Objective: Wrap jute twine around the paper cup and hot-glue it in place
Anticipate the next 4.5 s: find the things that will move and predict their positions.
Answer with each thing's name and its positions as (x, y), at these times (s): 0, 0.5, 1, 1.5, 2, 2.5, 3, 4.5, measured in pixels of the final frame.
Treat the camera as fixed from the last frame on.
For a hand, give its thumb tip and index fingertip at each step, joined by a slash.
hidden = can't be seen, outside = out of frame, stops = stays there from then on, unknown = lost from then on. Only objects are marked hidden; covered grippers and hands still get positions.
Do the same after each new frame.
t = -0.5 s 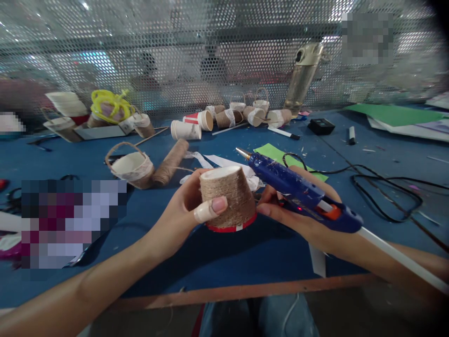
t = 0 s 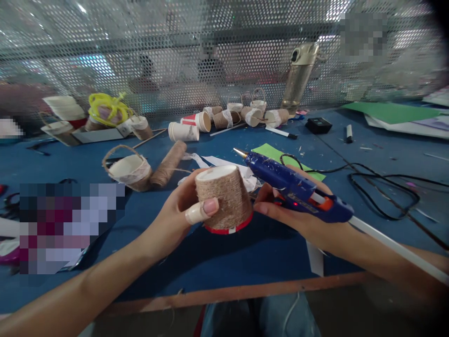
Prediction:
twine-wrapped paper cup: (224, 198) (226, 198) (225, 195) (225, 194) (208, 191) (204, 195) (200, 191) (198, 186)
blue hot glue gun: (293, 185) (295, 185) (291, 189) (292, 194) (317, 218) (318, 231) (308, 240) (300, 240)
left hand: (216, 199)/(222, 177) (216, 198)/(225, 177) (216, 185)/(226, 175) (220, 191)/(232, 175) (193, 198)/(216, 164) (185, 194)/(208, 149) (184, 182)/(206, 153) (191, 180)/(200, 150)
right hand: (254, 209)/(265, 198) (256, 211)/(271, 198) (257, 215)/(267, 198) (257, 213)/(267, 202) (269, 216)/(293, 220) (285, 213)/(301, 225) (275, 209)/(297, 225) (281, 206)/(296, 224)

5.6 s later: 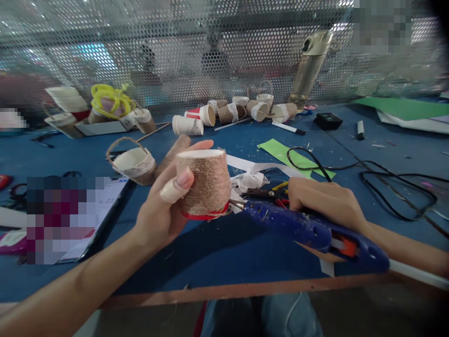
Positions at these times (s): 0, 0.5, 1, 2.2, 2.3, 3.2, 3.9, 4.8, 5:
twine-wrapped paper cup: (205, 184) (210, 183) (207, 184) (206, 183) (206, 183) (211, 184) (216, 183) (231, 182) (232, 182)
blue hot glue gun: (309, 231) (311, 241) (312, 238) (312, 234) (313, 234) (316, 242) (307, 246) (307, 194) (308, 183)
left hand: (185, 167)/(208, 147) (197, 170)/(211, 147) (192, 162)/(211, 146) (184, 153)/(208, 146) (183, 152)/(206, 145) (191, 160)/(206, 151) (211, 172)/(211, 159) (215, 170)/(220, 160) (218, 173)/(220, 163)
right hand: (291, 211)/(307, 222) (288, 210)/(304, 228) (289, 207)/(305, 226) (295, 203)/(306, 224) (295, 203)/(306, 224) (289, 206)/(306, 227) (288, 212)/(300, 229) unknown

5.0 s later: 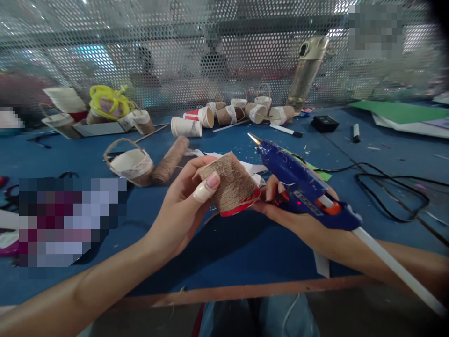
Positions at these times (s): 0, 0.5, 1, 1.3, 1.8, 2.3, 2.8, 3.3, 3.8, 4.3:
twine-wrapped paper cup: (229, 184) (220, 183) (223, 190) (226, 192) (231, 193) (231, 195) (230, 196) (232, 198) (226, 195) (209, 181)
blue hot glue gun: (303, 185) (301, 183) (310, 180) (303, 180) (298, 180) (295, 181) (295, 179) (293, 182) (293, 182) (307, 192)
left hand: (215, 175)/(218, 166) (213, 174)/(210, 162) (223, 180)/(217, 168) (220, 184)/(219, 169) (220, 189)/(221, 169) (218, 200)/(217, 170) (214, 199)/(217, 170) (215, 203)/(221, 176) (231, 200)/(225, 167) (201, 182)/(204, 145)
right hand: (255, 207)/(274, 198) (257, 207)/(264, 201) (260, 207)/(274, 199) (258, 205)/(274, 201) (258, 206)/(273, 198) (258, 207)/(272, 201) (256, 208)/(275, 199) (256, 207)/(266, 194) (256, 208)/(270, 197) (262, 211)/(275, 203)

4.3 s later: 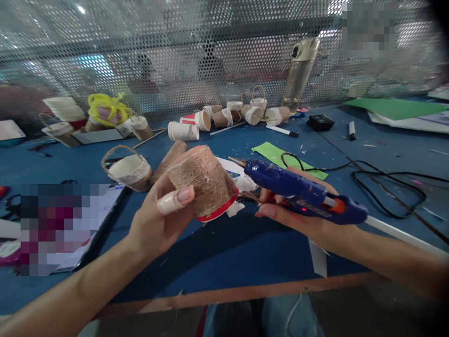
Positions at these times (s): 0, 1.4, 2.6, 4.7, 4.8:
twine-wrapped paper cup: (204, 184) (195, 180) (201, 184) hidden hidden
blue hot glue gun: (300, 192) (298, 225) (298, 239) (309, 240) (303, 234)
jute twine strand: (248, 196) (211, 219) stops
left hand: (194, 186)/(198, 149) (188, 176)/(194, 148) (189, 170)/(202, 148) unknown
right hand: (257, 212)/(270, 204) (280, 222)/(296, 223) (276, 218)/(296, 228) (278, 217)/(300, 230) (277, 220)/(299, 229)

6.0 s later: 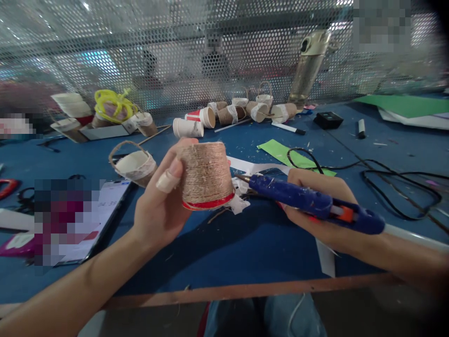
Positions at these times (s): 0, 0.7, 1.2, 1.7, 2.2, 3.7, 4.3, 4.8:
twine-wrapped paper cup: (206, 175) (236, 190) (230, 188) (225, 187) (224, 190) (234, 197) stops
blue hot glue gun: (310, 201) (316, 202) (330, 211) (321, 197) (314, 180) (310, 174) (314, 178) (299, 189)
jute twine strand: (220, 213) (258, 217) (261, 208) (257, 207) (257, 201) (266, 195) (268, 197) (261, 203)
left hand: (180, 157)/(196, 145) (217, 182)/(222, 176) (219, 177)/(218, 173) (219, 177)/(216, 171) (225, 181)/(214, 172) (223, 202)/(221, 176) (221, 208)/(219, 179) (217, 197)/(224, 176)
right hand: (284, 205)/(301, 210) (273, 206)/(298, 211) (278, 212)/(305, 213) (268, 214)/(286, 207) (268, 195)/(279, 196) (266, 193)/(282, 193) (265, 195)/(285, 195) (262, 208)/(274, 196)

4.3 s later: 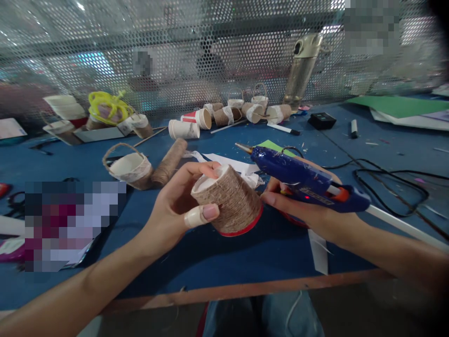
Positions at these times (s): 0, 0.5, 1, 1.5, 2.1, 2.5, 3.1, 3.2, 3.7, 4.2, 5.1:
twine-wrapped paper cup: (228, 200) (226, 197) (226, 198) (228, 194) (229, 198) (226, 195) (209, 183) (209, 184) (200, 184) (198, 181) (197, 176)
blue hot glue gun: (304, 179) (291, 189) (290, 188) (295, 181) (296, 184) (295, 189) (306, 195) (304, 205) (314, 218) (311, 237) (303, 224)
jute twine strand: (261, 198) (254, 204) (254, 202) (259, 196) (258, 200) (256, 200) (249, 199) (247, 206) (211, 221) stops
left hand: (214, 209)/(213, 181) (210, 198)/(217, 178) (221, 199)/(222, 171) (217, 204)/(215, 162) (219, 213)/(222, 175) (226, 206)/(224, 172) (199, 188)/(210, 155) (200, 190)/(211, 157) (185, 189)/(204, 147) (198, 190)/(198, 145) (184, 175)/(188, 133)
right hand: (258, 196)/(277, 195) (255, 209)/(267, 197) (257, 208)/(268, 200) (260, 197)/(270, 193) (259, 203)/(271, 195) (257, 206)/(268, 195) (258, 211)/(271, 199) (257, 221)/(271, 210) (272, 225)/(293, 225) (277, 221)/(299, 229) (284, 218)/(299, 219)

